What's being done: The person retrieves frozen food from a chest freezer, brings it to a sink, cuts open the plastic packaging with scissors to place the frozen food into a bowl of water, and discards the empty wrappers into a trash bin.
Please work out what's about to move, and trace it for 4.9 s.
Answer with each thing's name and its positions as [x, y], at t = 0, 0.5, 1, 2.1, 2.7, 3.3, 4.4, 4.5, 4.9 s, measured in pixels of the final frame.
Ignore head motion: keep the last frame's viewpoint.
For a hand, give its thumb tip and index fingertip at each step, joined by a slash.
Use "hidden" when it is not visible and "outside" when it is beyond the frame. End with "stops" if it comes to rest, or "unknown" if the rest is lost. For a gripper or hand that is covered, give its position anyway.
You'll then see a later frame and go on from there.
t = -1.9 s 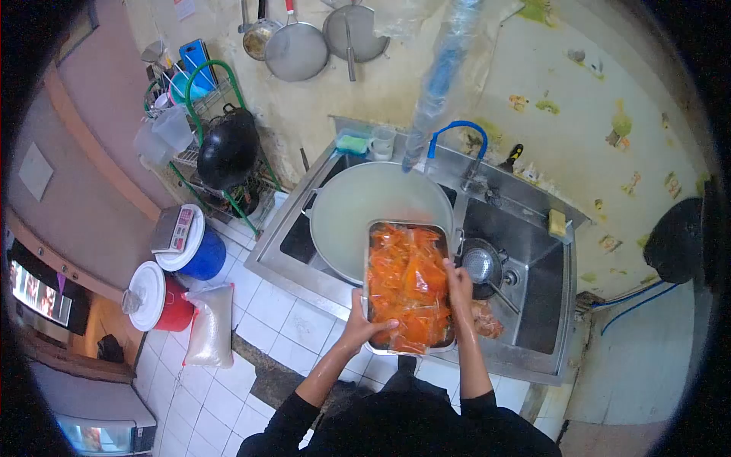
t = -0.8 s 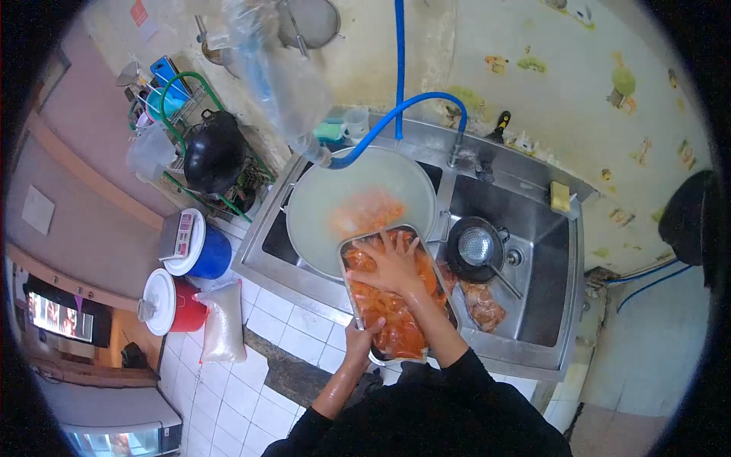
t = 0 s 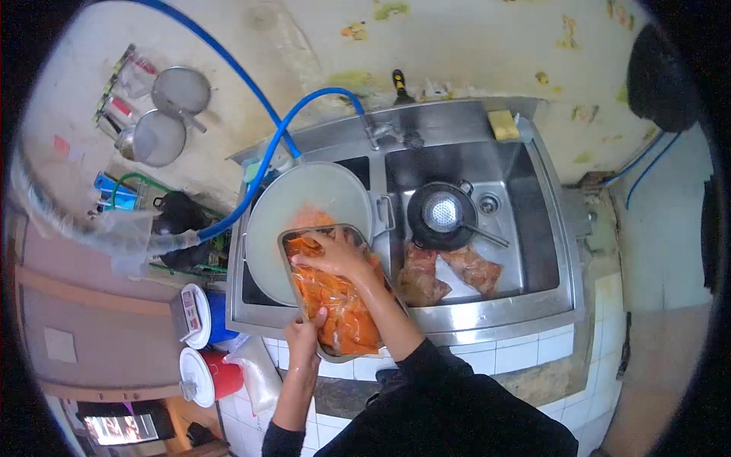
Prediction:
metal tray of orange sauce packets: [340, 295] [362, 277] [363, 272] [243, 374] [216, 451] outside [142, 448] [139, 446] [133, 438]
left hand: [324, 310]/[320, 307] [347, 284]/[342, 275] [357, 277]/[352, 273] [245, 402]/[250, 392] outside outside [146, 455]/[148, 454] [142, 453]/[145, 453] [135, 443]/[139, 442]
right hand: [296, 263]/[308, 233] [333, 231]/[347, 212] [343, 226]/[357, 206] [230, 331]/[243, 323] [189, 429]/[198, 431] outside [133, 437]/[135, 436] [131, 436]/[132, 435] [126, 429]/[126, 427]

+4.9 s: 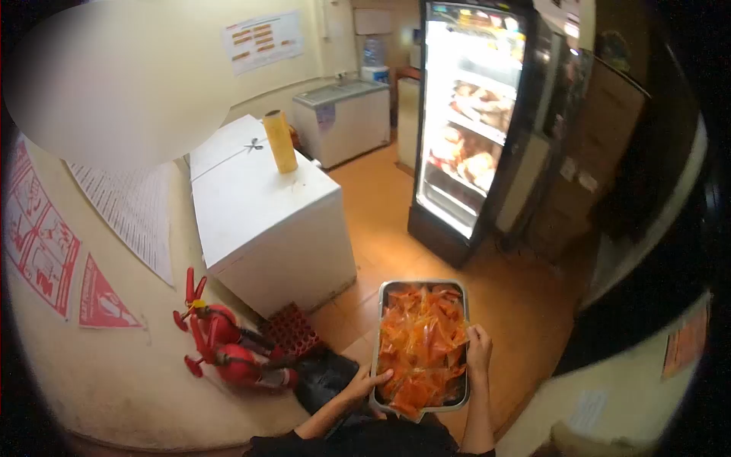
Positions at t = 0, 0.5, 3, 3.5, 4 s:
metal tray of orange sauce packets: [421, 347] [384, 222] hidden hidden hidden
left hand: [392, 371]/[393, 365] [374, 266]/[366, 256] unknown
right hand: [471, 327]/[474, 338] [408, 200]/[410, 207] unknown

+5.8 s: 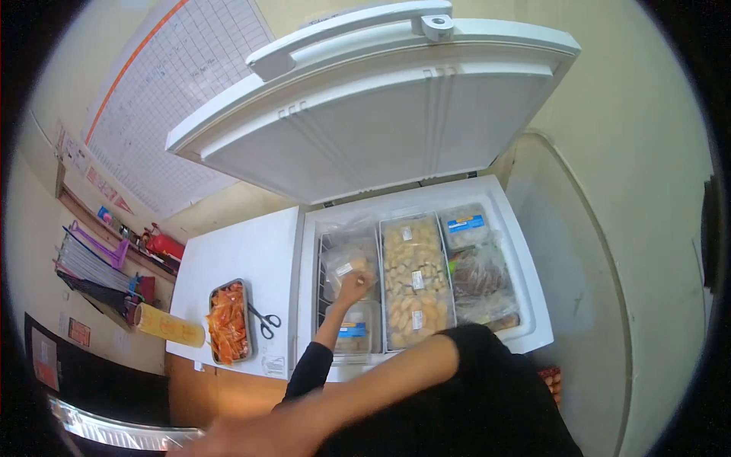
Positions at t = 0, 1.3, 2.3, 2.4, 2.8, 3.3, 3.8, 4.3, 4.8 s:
white wire basket with plastic tubs and a food bag: [348, 295] [340, 280] [330, 281] [329, 282] [321, 286] [337, 291] [329, 284] stops

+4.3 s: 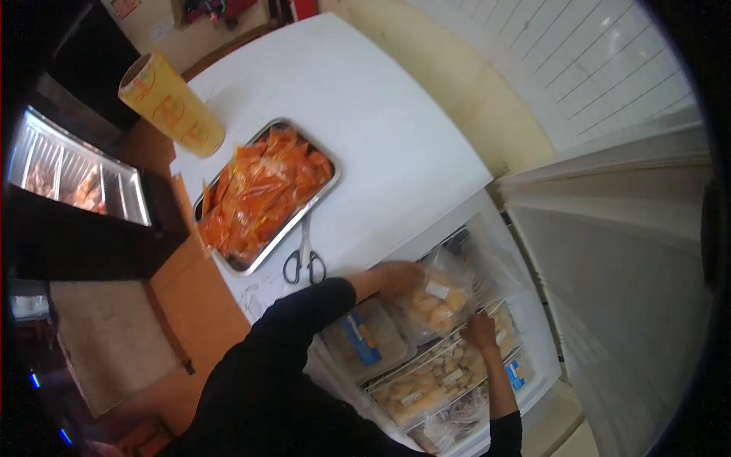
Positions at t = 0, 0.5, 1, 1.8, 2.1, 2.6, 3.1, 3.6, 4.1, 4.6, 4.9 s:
left hand: [396, 299]/[402, 293] [393, 295]/[398, 292] [395, 299]/[401, 293] [330, 355]/[337, 336] [331, 354]/[337, 338] [357, 349]/[359, 338] [382, 281]/[396, 274] [389, 300]/[393, 289] [398, 299]/[410, 292] stops
right hand: [464, 333]/[469, 329] [460, 328]/[467, 327] [460, 328]/[468, 328] [457, 324]/[466, 323] [455, 326]/[463, 321] [450, 328]/[464, 313] [446, 329]/[467, 314] [436, 333]/[465, 312] [446, 342]/[469, 315] [446, 345]/[467, 321] [452, 345]/[469, 326]

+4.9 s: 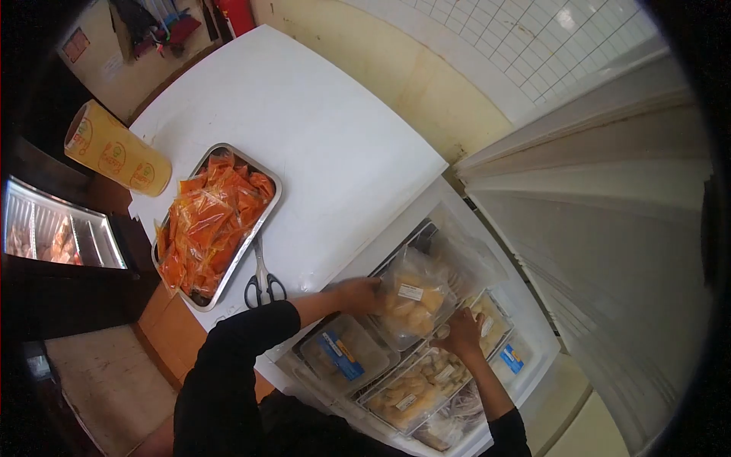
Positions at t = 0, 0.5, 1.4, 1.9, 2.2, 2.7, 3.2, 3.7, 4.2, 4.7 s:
white wire basket with plastic tubs and a food bag: [388, 315] [387, 314] [384, 317] [387, 315] [389, 313] [386, 313] [387, 312] [386, 314] [391, 323] [425, 371]
left hand: [369, 304]/[378, 298] [373, 303]/[379, 295] [355, 306]/[365, 292] [383, 276]/[399, 262] [386, 290]/[389, 278] [371, 287]/[379, 279] [361, 293]/[370, 281] [366, 293]/[370, 282] [362, 305]/[371, 286] [367, 338]/[375, 334]
right hand: [434, 344]/[450, 321] [435, 347]/[452, 327] [448, 337]/[455, 333] [448, 329]/[453, 326] [450, 326]/[457, 320] [449, 328]/[455, 324] [448, 327]/[455, 325] [446, 328]/[453, 323] [453, 336]/[463, 328] [478, 392]/[486, 389]

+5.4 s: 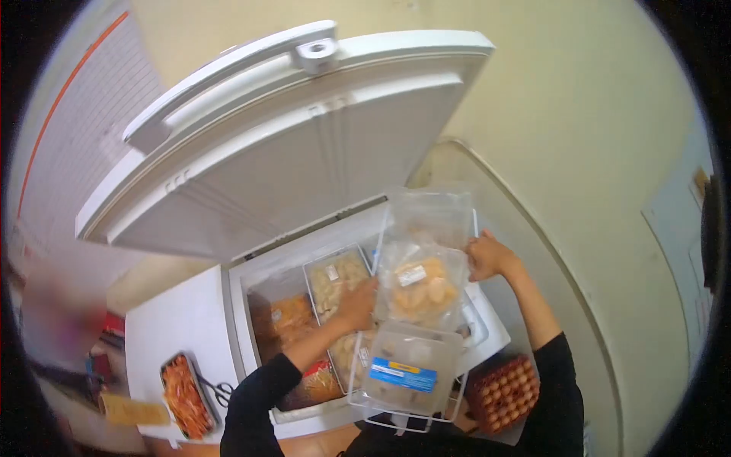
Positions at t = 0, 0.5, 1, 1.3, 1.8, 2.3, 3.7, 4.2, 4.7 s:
white wire basket with plastic tubs and a food bag: [417, 313] [431, 288] [415, 293] [383, 288] [383, 288] [383, 288] hidden hidden hidden
black-handled scissors: [216, 390] [216, 390] [216, 390] [216, 390] [216, 390] [216, 390] [216, 390] [217, 389] [216, 373]
left hand: [366, 321]/[370, 299] [400, 315]/[391, 298] [369, 336]/[363, 328] [309, 391]/[305, 390] [289, 416]/[284, 413] [289, 418]/[284, 414] [296, 419]/[288, 410] [300, 419]/[291, 409] [303, 417]/[294, 407]
right hand: [474, 280]/[476, 267] [450, 235]/[443, 228] [417, 243]/[413, 237] [293, 317]/[294, 314] [262, 371]/[267, 370] [193, 374]/[185, 366] [206, 386]/[200, 378] [227, 404]/[218, 399] [226, 384]/[221, 377]

